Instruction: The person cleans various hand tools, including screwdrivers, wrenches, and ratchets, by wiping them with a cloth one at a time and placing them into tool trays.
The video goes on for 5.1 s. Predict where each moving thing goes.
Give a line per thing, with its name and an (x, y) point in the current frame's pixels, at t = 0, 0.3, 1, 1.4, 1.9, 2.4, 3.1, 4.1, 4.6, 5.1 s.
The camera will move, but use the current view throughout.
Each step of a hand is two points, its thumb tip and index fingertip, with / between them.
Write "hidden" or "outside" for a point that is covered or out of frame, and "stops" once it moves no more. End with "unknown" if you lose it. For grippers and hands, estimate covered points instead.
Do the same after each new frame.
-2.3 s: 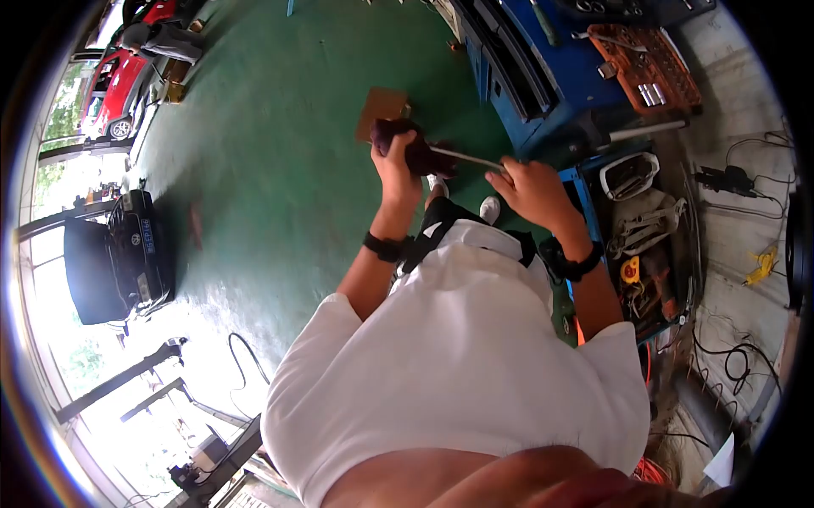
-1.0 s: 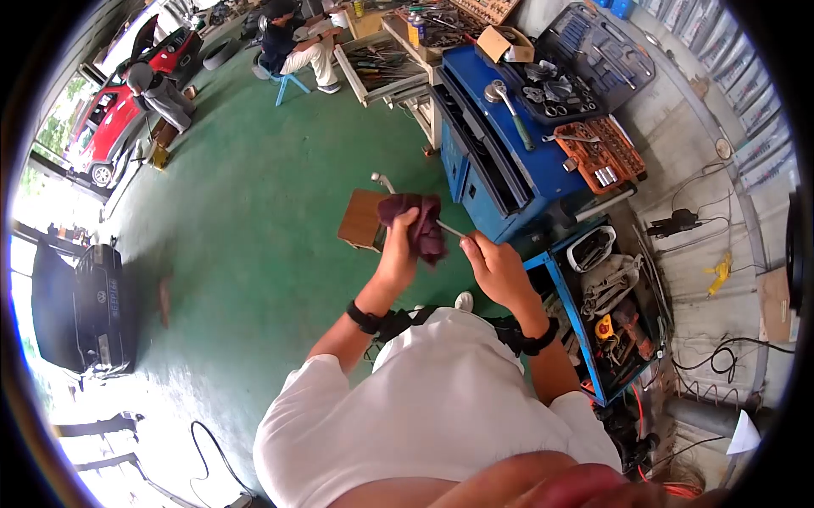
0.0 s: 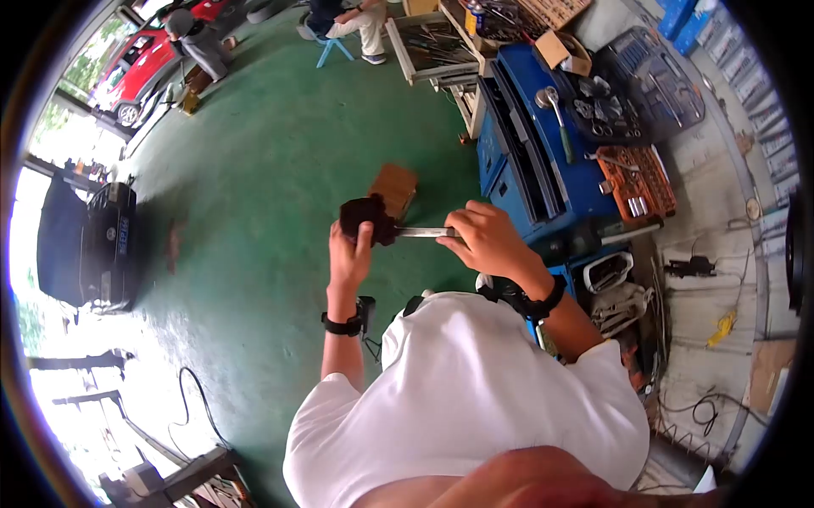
maroon cloth: (366, 218) (346, 226) (304, 269) (330, 327) (310, 330) (316, 324) (296, 305) (280, 326) (309, 298) (281, 305)
silver offset ring wrench: (410, 232) (395, 237) (383, 237) (348, 302) (338, 297) (345, 305) (336, 288) (344, 309) (324, 281) (308, 313)
left hand: (370, 219)/(374, 217) (322, 205)/(345, 209) (326, 264)/(282, 264) (350, 335)/(319, 312) (326, 329)/(301, 312) (324, 319)/(310, 313) (284, 310)/(287, 289) (254, 331)/(268, 316) (290, 310)/(301, 276) (293, 301)/(278, 282)
right hand: (444, 241)/(456, 233) (427, 242)/(435, 232) (405, 251)/(408, 244) (338, 285)/(344, 268) (340, 275)/(352, 260) (348, 285)/(361, 272) (358, 272)/(365, 256) (364, 306)/(375, 301) (352, 294)/(362, 293) (373, 322)/(366, 306)

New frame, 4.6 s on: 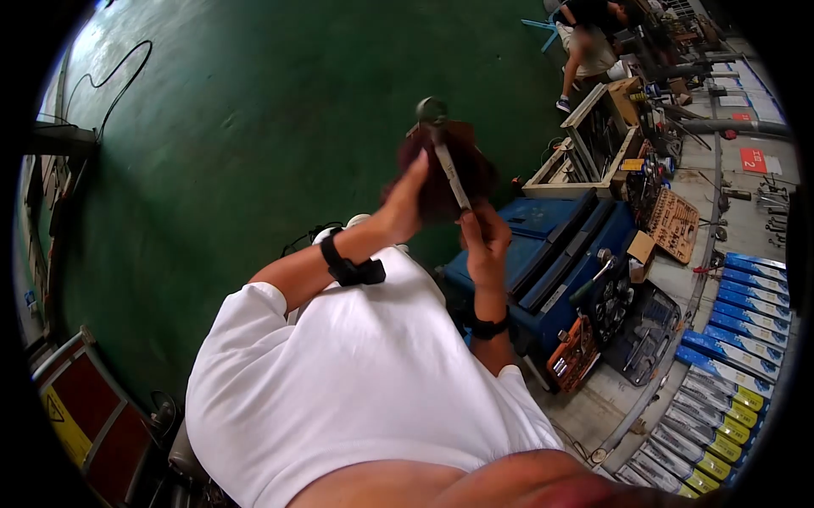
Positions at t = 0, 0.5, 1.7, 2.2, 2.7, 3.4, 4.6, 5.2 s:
maroon cloth: (445, 171) (408, 133) (439, 221) (445, 221) (448, 216) (467, 156) (500, 163) (499, 260)
silver offset ring wrench: (449, 169) (422, 176) (444, 239) (477, 250) (471, 255) (489, 225) (495, 234) (540, 266)
left hand: (416, 152)/(462, 149) (433, 153)/(433, 118) (428, 247)/(443, 236) (436, 237)/(452, 221) (438, 225)/(448, 208) (484, 148)/(490, 165) (523, 143)/(521, 177) (542, 240)/(527, 267)
right hand: (461, 212)/(456, 217) (414, 235)/(420, 215) (439, 242)/(460, 236) (492, 283)/(513, 292) (493, 289)/(508, 314) (502, 268)/(495, 254) (487, 273)/(473, 278) (506, 277)/(510, 265)

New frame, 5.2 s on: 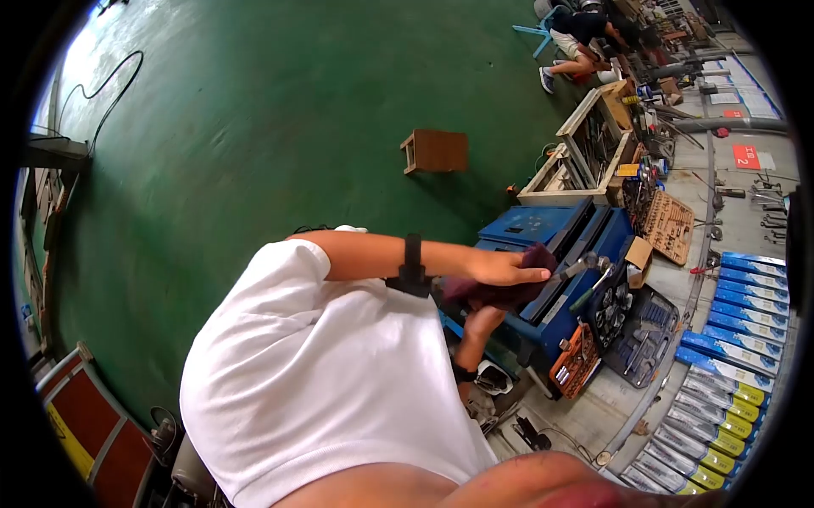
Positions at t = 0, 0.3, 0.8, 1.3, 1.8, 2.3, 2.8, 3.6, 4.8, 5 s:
maroon cloth: (506, 282) (504, 228) (499, 270) (470, 208) (490, 270) (472, 287) (446, 227) (422, 202) (498, 257) (505, 267)
silver offset ring wrench: (544, 282) (514, 269) (483, 250) (494, 282) (500, 287) (489, 300) (462, 245) (482, 257) (523, 265) (524, 280)
left hand: (550, 263)/(533, 288) (522, 259)/(488, 247) (493, 287)/(475, 254) (471, 233)/(475, 201) (478, 294)/(503, 265) (461, 291)/(487, 273) (436, 231)/(452, 211) (426, 212)/(435, 176) (489, 268)/(502, 252) (491, 280)/(511, 268)
right hand: (511, 295)/(514, 282) (514, 293)/(495, 307) (497, 280)/(502, 281) (508, 316)/(509, 330) (506, 297)/(509, 317) (511, 290)/(512, 314) (482, 236)/(493, 268) (551, 270)/(536, 284) (538, 262)/(542, 255) (537, 286)/(537, 297)

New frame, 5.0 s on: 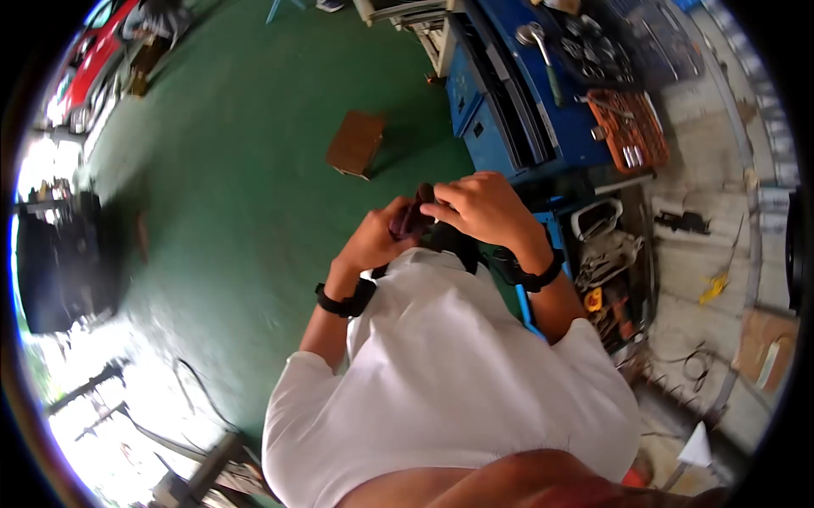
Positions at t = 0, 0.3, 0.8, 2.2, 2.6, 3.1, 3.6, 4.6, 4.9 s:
maroon cloth: (412, 217) (470, 201) (511, 155) (422, 47) (433, 36) outside outside outside outside
silver offset ring wrench: (424, 216) (493, 204) (578, 177) (622, 136) (621, 132) (619, 115) stops
silver offset ring wrench: hidden hidden (608, 106) (608, 106) (608, 106) (608, 106) (610, 116) outside outside
left hand: (417, 240)/(418, 209) (457, 220)/(471, 194) (497, 175)/(514, 153) (420, 51)/(422, 46) (431, 40)/(434, 36) outside outside outside outside
right hand: (434, 207)/(456, 205) (499, 212)/(516, 221) (604, 191)/(605, 207) (616, 148)/(601, 142) (608, 129)/(609, 148) (573, 79)/(596, 77) (584, 108)/(590, 118) outside outside

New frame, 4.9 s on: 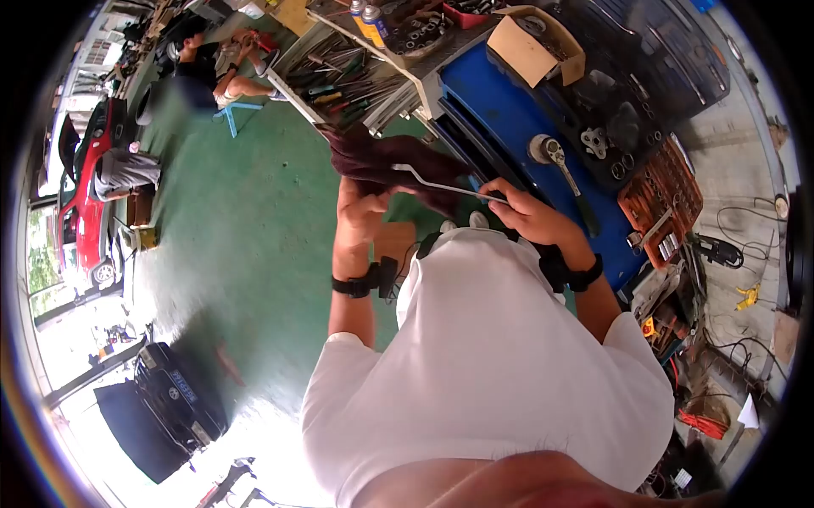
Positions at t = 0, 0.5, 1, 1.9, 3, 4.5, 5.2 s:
maroon cloth: (394, 165) (434, 197) (444, 220) (453, 195) (407, 175) (395, 240) (424, 234)
silver offset ring wrench: (455, 189) (467, 198) (484, 206) (470, 193) (405, 180) (441, 226) (451, 239)
left hand: (382, 195)/(389, 149) (413, 210)/(434, 184) (429, 249)/(430, 224) (426, 197)/(434, 176) (421, 198)/(410, 157) (382, 253)/(386, 217) (413, 250)/(414, 221)
right hand: (490, 206)/(485, 199) (495, 196)/(493, 188) (507, 207)/(503, 196) (505, 201)/(500, 187) (465, 214)/(463, 200) (489, 227)/(499, 214) (484, 234)/(486, 227)

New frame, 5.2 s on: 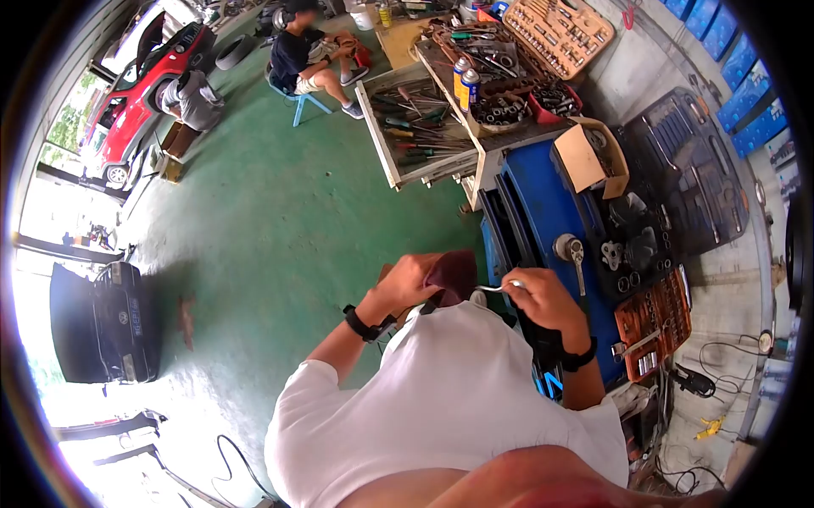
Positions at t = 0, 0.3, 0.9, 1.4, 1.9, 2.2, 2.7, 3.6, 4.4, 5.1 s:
maroon cloth: (453, 274) (415, 249) (506, 276) (512, 267) (520, 246) (489, 215) (414, 196) (354, 140) (351, 174) (316, 172)
silver offset ring wrench: (473, 287) (597, 243) (658, 335) (660, 319) (643, 319) (640, 314) (640, 314) hidden hidden hidden
left hand: (438, 284)/(449, 261) (416, 259)/(421, 246) (500, 280)/(512, 262) (507, 270)/(512, 258) (514, 251)/(518, 227) (481, 204)/(485, 209) (400, 172)/(409, 192) (362, 137)/(355, 137) (339, 178)/(344, 178) (326, 175)/(319, 173)
right hand: (506, 288)/(508, 284) (622, 281)/(613, 264) (650, 340)/(660, 334) (664, 348)/(662, 342) (632, 328)/(634, 325) (626, 321)/(630, 325) (580, 218)/(589, 209) (365, 122)/(360, 132) (414, 150)/(411, 140) (404, 155)/(402, 142)

